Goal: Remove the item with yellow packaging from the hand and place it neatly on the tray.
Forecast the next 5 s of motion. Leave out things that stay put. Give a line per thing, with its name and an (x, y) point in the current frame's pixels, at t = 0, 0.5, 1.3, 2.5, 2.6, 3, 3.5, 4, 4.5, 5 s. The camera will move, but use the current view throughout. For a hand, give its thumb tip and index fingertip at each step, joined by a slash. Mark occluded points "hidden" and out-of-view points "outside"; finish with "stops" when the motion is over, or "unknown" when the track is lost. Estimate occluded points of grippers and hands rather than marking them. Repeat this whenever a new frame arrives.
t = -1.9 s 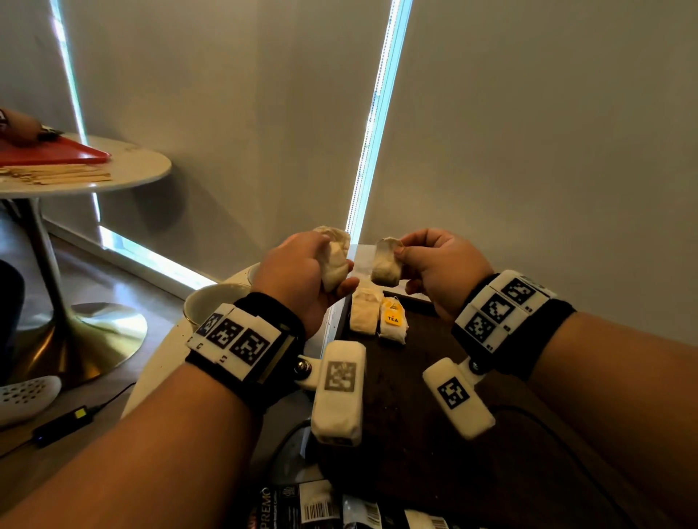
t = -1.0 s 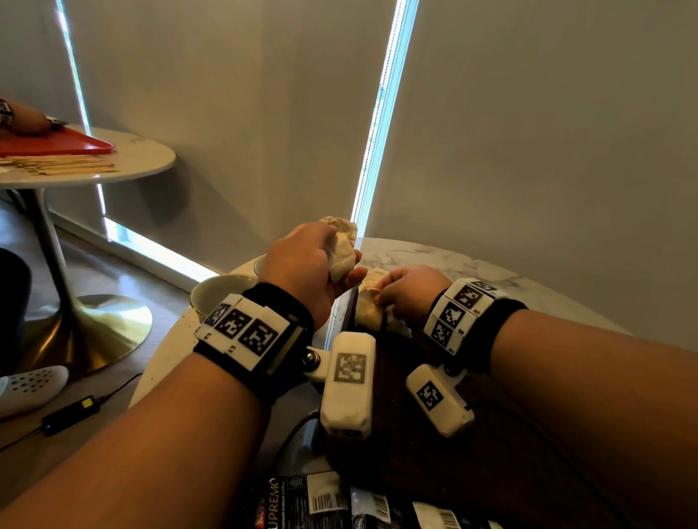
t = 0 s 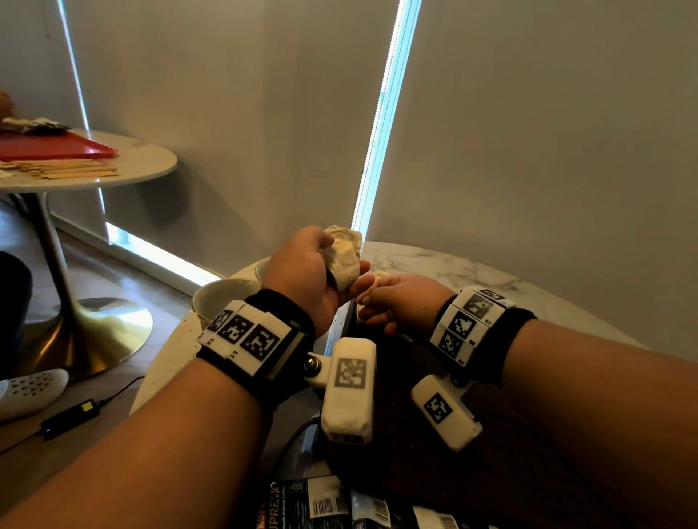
bunch of white tea bags: (342, 255) (360, 266) (348, 262) (343, 247) (344, 247) (343, 252) (356, 256) (354, 261) (346, 256) (349, 265)
white tea bag: hidden hidden (382, 258) (368, 317) stops
white tea bag: hidden hidden hidden hidden hidden hidden hidden hidden (386, 263) (413, 242)
left hand: (333, 239)/(352, 241) (364, 247)/(368, 244) (345, 246)/(354, 244) (338, 238)/(342, 232) (338, 238)/(343, 233) (330, 239)/(346, 242) (353, 244)/(356, 237) (361, 242)/(358, 239) (348, 235)/(350, 234) (347, 243)/(357, 241)
right hand: (364, 297)/(358, 300) (367, 254)/(380, 249) (386, 257)/(387, 253) (382, 310)/(382, 306) (384, 300)/(388, 298) (362, 317)/(360, 317) (386, 260)/(380, 272) (368, 259)/(375, 258) (393, 259)/(398, 253) (422, 237)/(418, 233)

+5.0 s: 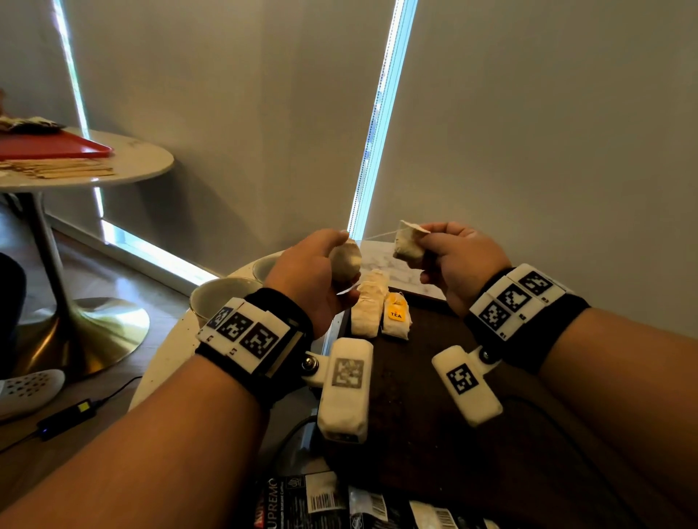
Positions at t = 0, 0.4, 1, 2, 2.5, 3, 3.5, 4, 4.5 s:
bunch of white tea bags: (346, 264) (349, 262) (336, 249) (334, 246) (336, 253) (341, 250) (343, 226) stops
white tea bag: (409, 241) (425, 209) (447, 204) (364, 313) (365, 314) (366, 314) (366, 314) hidden hidden
white tea bag: hidden hidden hidden hidden hidden (347, 260) (395, 256) (361, 312) (364, 313)
left hand: (344, 242)/(354, 240) (340, 242)/(350, 245) (327, 233)/(333, 235) (323, 226)/(330, 230) (322, 230)/(338, 238) (341, 252)/(352, 248) (335, 230)/(338, 219) stops
right hand: (419, 236)/(415, 232) (440, 202)/(433, 200) (459, 204)/(460, 202) (380, 311)/(378, 310) (359, 312)/(352, 313) (361, 260)/(361, 250) (404, 245)/(408, 243) (367, 317)/(368, 308) (372, 298)/(376, 298)

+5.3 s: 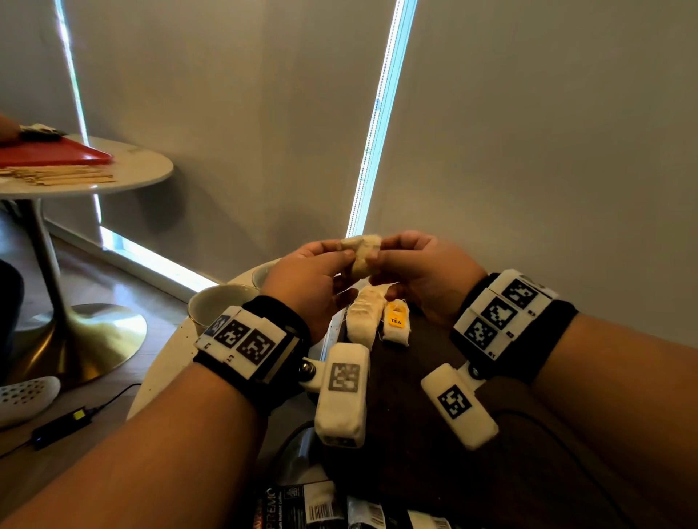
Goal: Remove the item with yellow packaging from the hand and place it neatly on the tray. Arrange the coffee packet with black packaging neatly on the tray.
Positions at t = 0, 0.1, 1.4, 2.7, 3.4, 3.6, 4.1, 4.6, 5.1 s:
bunch of white tea bags: (363, 253) (366, 260) (359, 336) (366, 336) (366, 336) (366, 336) (366, 336) hidden hidden
left hand: (349, 255)/(354, 245) (354, 258)/(356, 251) (366, 264)/(371, 291) (375, 271)/(378, 283) (379, 274)/(380, 289) (375, 276)/(380, 289) (361, 233)/(380, 248) (595, 203)/(610, 223) (640, 337)/(666, 361)
right hand: (366, 257)/(368, 254) (369, 266)/(372, 261) (370, 332)/(369, 336) (395, 297)/(381, 323) (411, 259)/(412, 290) (400, 258)/(394, 291) (516, 266)/(500, 304) outside/(686, 470) outside

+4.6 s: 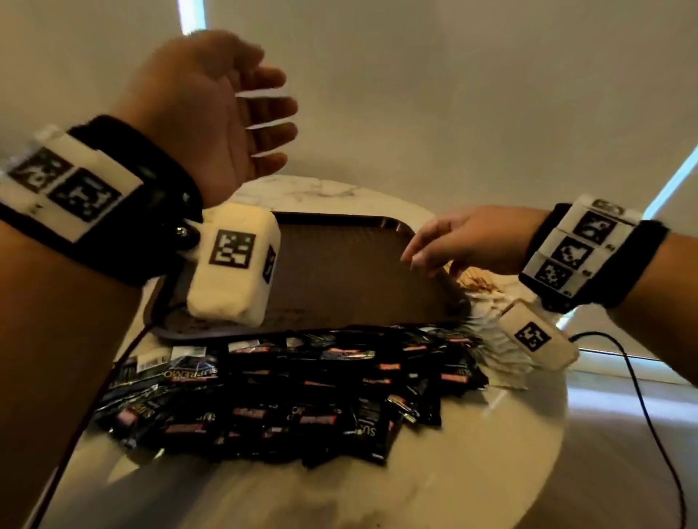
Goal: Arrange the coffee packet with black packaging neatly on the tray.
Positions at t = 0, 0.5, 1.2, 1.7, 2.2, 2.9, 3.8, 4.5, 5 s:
bunch of black coffee packets: hidden hidden (441, 332) (434, 312) (441, 281) (418, 214) (279, 219) (323, 249) (300, 236)
black coffee packet: hidden hidden hidden hidden hidden (359, 303) (338, 295) (349, 218) hidden
left hand: (260, 63)/(289, 83) (341, 172)/(360, 185) (345, 190)/(367, 205) (353, 203)/(372, 223) (351, 202)/(366, 220) (366, 196)/(363, 238) (273, 188)/(280, 172) (330, 184)/(354, 219) (320, 193)/(317, 206)
right hand: (412, 259)/(404, 261) (464, 429)/(421, 340) (451, 343)/(417, 330) (454, 321)/(432, 313) (476, 289)/(448, 285) (437, 216)/(411, 206) (337, 320)/(330, 283) (369, 222)/(365, 222) (454, 428)/(415, 358)

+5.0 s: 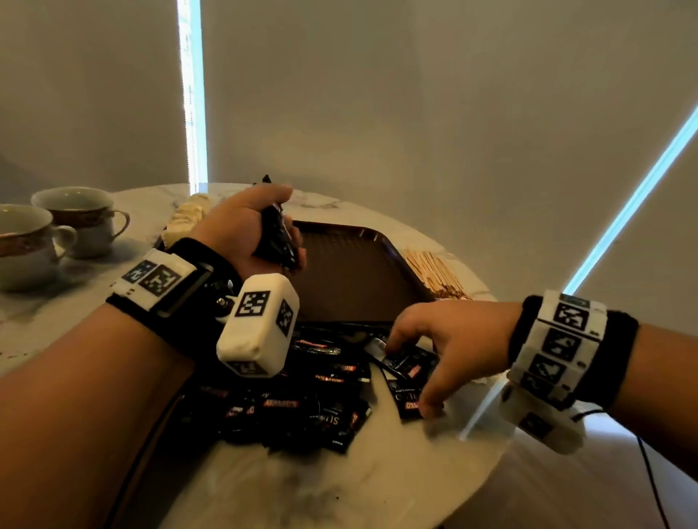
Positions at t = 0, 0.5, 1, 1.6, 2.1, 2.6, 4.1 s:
bunch of black coffee packets: (277, 232) (277, 237) (279, 235) (311, 249) (301, 239) (265, 220) (270, 242)
black coffee packet: (407, 401) (412, 399) (410, 385) (350, 206) hidden hidden hidden
black coffee packet: (399, 360) (392, 359) (391, 358) (351, 195) hidden hidden hidden
left hand: (297, 194)/(294, 206) (289, 203)/(293, 208) (291, 201)/(300, 207) (301, 179)/(342, 204) (311, 193)/(336, 217) (273, 170)/(287, 201) (283, 193)/(305, 220)
right hand: (412, 411)/(381, 351) (410, 425)/(383, 360) (410, 382)/(391, 370) (370, 212)/(356, 208) (299, 263)/(304, 207) (315, 322)/(322, 268) (380, 213)/(350, 192)

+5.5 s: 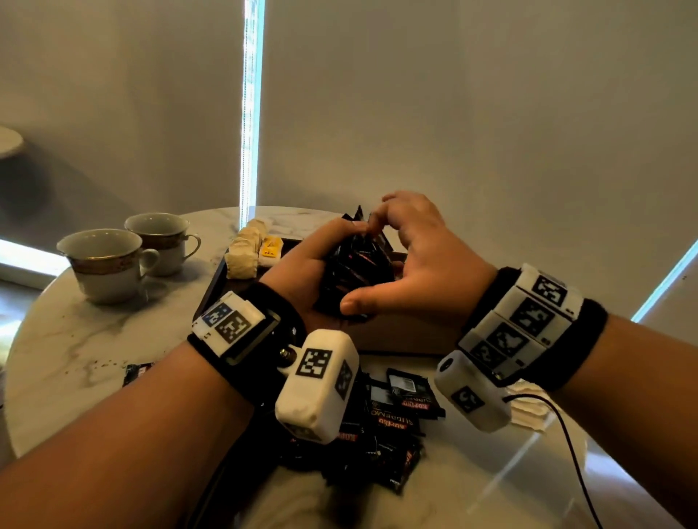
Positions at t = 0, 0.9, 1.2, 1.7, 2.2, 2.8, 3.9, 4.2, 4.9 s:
bunch of black coffee packets: (358, 267) (331, 256) (319, 248) (317, 247) (328, 256) (315, 222) (261, 211) (259, 214) (255, 224)
black coffee packet: (413, 394) (413, 394) (413, 394) (419, 393) (436, 316) hidden hidden hidden hidden
left hand: (362, 227)/(383, 247) (346, 224)/(360, 236) (332, 214)/(345, 226) (328, 213)/(340, 222) (340, 222)/(350, 233) (328, 185)/(349, 210) (247, 179)/(292, 200) (254, 181)/(285, 198) (266, 195)/(285, 203)
right hand: (350, 307)/(364, 241) (370, 284)/(387, 240) (395, 496)/(375, 379) (406, 414)/(384, 376) (448, 307)/(426, 299) (334, 238)/(336, 174) (274, 209)/(280, 189) (288, 210)/(280, 199) (280, 224)/(266, 196)

